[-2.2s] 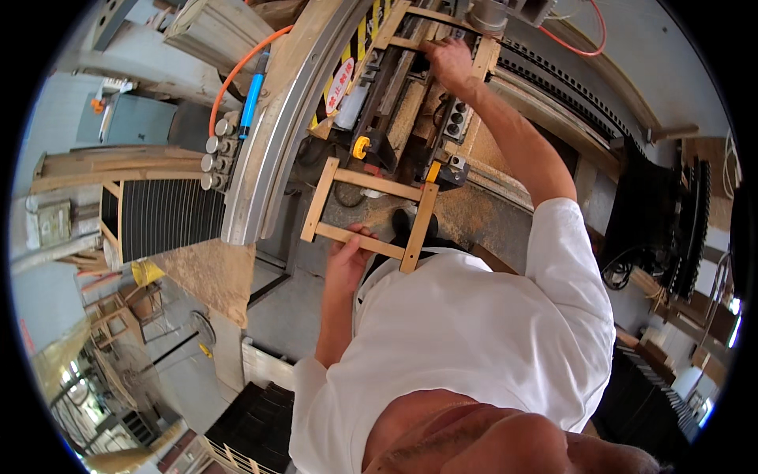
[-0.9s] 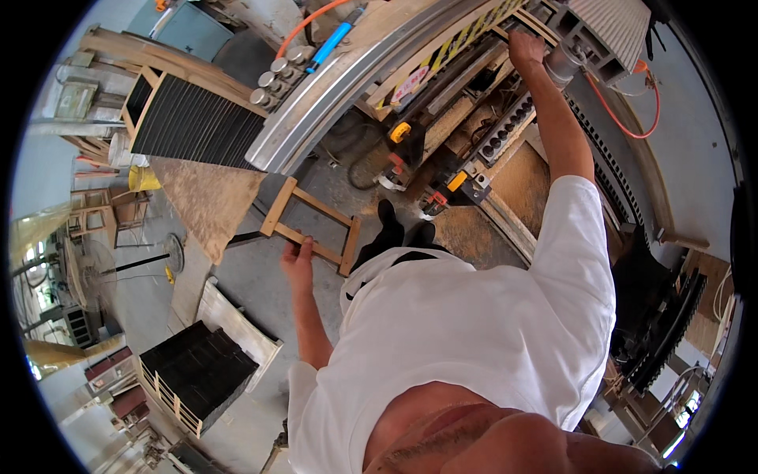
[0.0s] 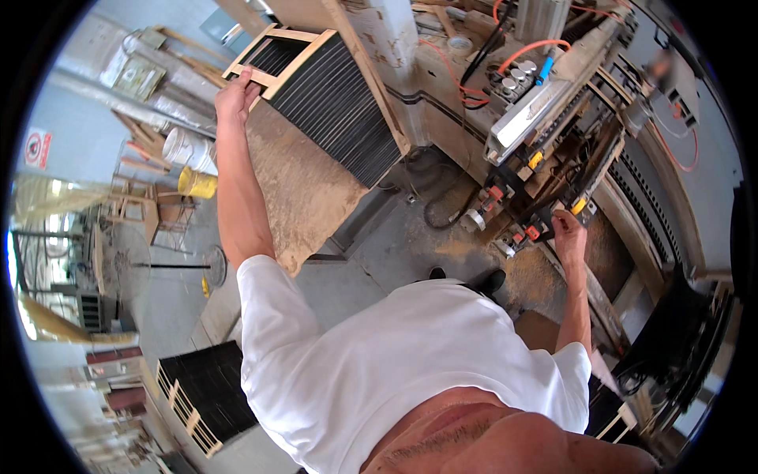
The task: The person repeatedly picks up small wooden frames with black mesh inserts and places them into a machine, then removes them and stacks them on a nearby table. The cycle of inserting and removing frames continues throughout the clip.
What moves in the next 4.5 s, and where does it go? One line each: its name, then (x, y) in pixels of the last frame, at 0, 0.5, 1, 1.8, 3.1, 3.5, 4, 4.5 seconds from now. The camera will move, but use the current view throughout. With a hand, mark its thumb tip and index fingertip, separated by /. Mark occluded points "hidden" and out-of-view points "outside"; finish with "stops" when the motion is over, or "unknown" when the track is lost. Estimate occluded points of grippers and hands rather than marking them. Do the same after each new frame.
small wooden frame with black edges: (611, 90) (611, 90) (611, 90) (611, 90) (559, 187) (510, 224) (465, 245) (439, 241)
small wooden frame with black edges: (616, 424) (616, 424) (616, 424) (622, 438) (606, 125) (603, 99) (603, 86) (606, 86)
left hand: (244, 69)/(246, 74) (287, 75)/(286, 66) (573, 437)/(601, 455) (613, 169)/(611, 161) (529, 202)/(534, 195) (484, 242)/(485, 236) (451, 256)/(452, 253) (433, 262)/(423, 255)
right hand: (557, 219)/(558, 212) (548, 277)/(551, 271) (606, 405)/(614, 404) (600, 435)/(607, 434) (592, 145)/(588, 131) (595, 110)/(591, 100) (597, 100)/(593, 93) (599, 97)/(595, 93)

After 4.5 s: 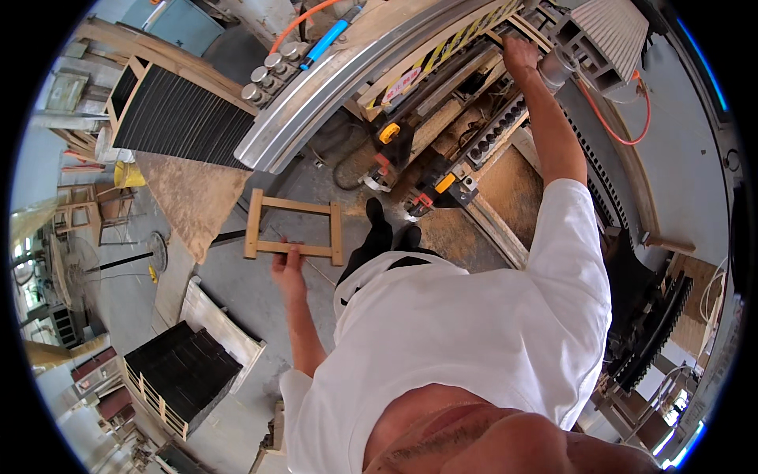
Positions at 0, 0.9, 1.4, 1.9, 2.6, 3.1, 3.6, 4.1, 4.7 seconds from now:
small wooden frame with black edges: (294, 228) (128, 91) (122, 91) stops
small wooden frame with black edges: (518, 34) (517, 41) (517, 41) (517, 41) (517, 41) (514, 41) (503, 87) (387, 189) (337, 227)
small wooden frame with black edges: hidden hidden (492, 433) (492, 433) (501, 424) (532, 407) (566, 220) (499, 79) (514, 38)
left hand: (292, 248)/(287, 239) (101, 114)/(107, 112) (139, 96)/(131, 84) (125, 97)/(111, 90) (420, 146)/(423, 140) (501, 51)/(491, 57) (482, 84)/(489, 86) (355, 206)/(362, 195) (326, 238)/(329, 233)
right hand: (510, 47)/(506, 43) (393, 191)/(395, 181) (397, 243)/(401, 233) (446, 304)/(453, 296) (486, 417)/(494, 417) (505, 410)/(518, 410) (541, 238)/(548, 228) (481, 89)/(474, 73) (506, 51)/(501, 41)

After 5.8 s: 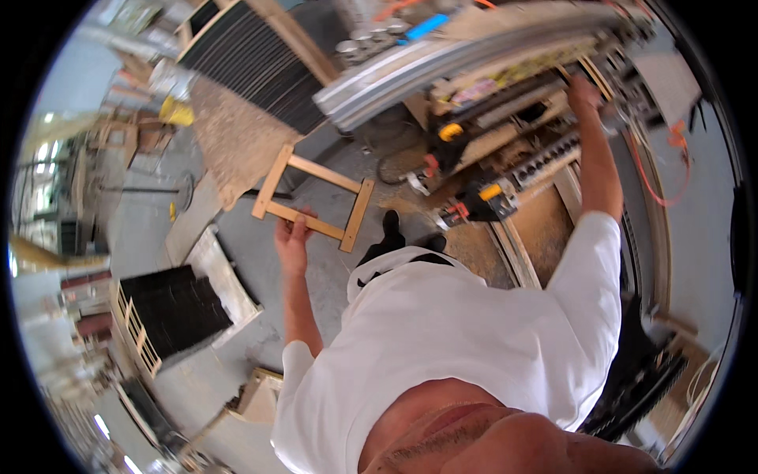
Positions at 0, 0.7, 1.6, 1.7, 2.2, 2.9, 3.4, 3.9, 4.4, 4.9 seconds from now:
small wooden frame with black edges: (313, 198) (195, 26) (200, 16) stops
small wooden frame with black edges: (585, 79) (584, 83) (584, 83) (584, 83) (584, 83) (583, 85) (563, 116) (439, 180) (380, 206) (357, 205)
small wooden frame with black edges: (472, 444) (472, 444) (472, 444) (472, 444) (470, 442) (533, 407) (594, 235) (560, 103) (582, 79) (580, 73)
left hand: (302, 217)/(300, 209) (172, 37)/(177, 38) (215, 15)/outside (195, 22)/(186, 11) (402, 210)/(410, 203) (569, 92)/(557, 96) (551, 116)/(556, 119) (411, 193)/(421, 184) (368, 216)/(372, 210) (352, 213)/(351, 208)
right hand: (572, 86)/(573, 85) (488, 200)/(496, 189) (461, 298)/(470, 291) (473, 324)/(484, 320) (462, 431)/(469, 436) (493, 417)/(505, 418) (565, 261)/(574, 255) (548, 121)/(546, 105) (573, 91)/(571, 82) (572, 89)/(572, 82)

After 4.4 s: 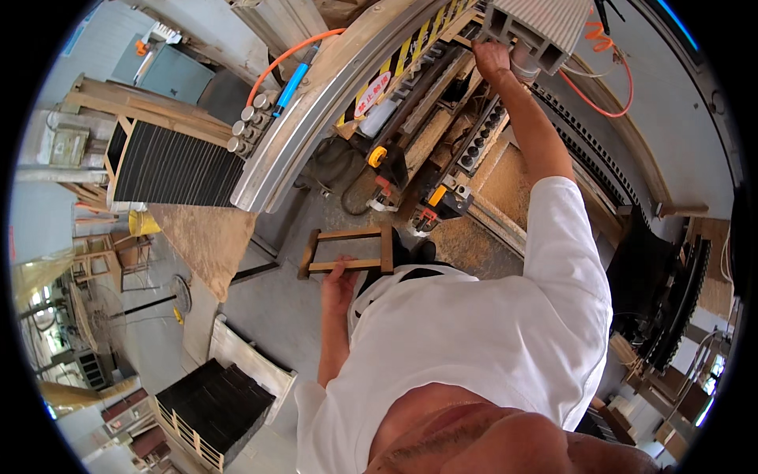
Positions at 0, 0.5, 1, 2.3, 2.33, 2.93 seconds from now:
small wooden frame with black edges: (347, 250) (328, 256) (220, 272) (112, 150) stops
left hand: (341, 262)/(343, 255) (328, 264)/(326, 259) (214, 292)/(213, 287) (134, 138)/(122, 126) (133, 139)/(121, 127) (351, 247)/(354, 238)
right hand: (481, 52)/(476, 44) (480, 50)/(476, 44) (484, 49)/(487, 44) (426, 256)/(430, 248) (432, 263)/(436, 255) (524, 398)/(534, 399)

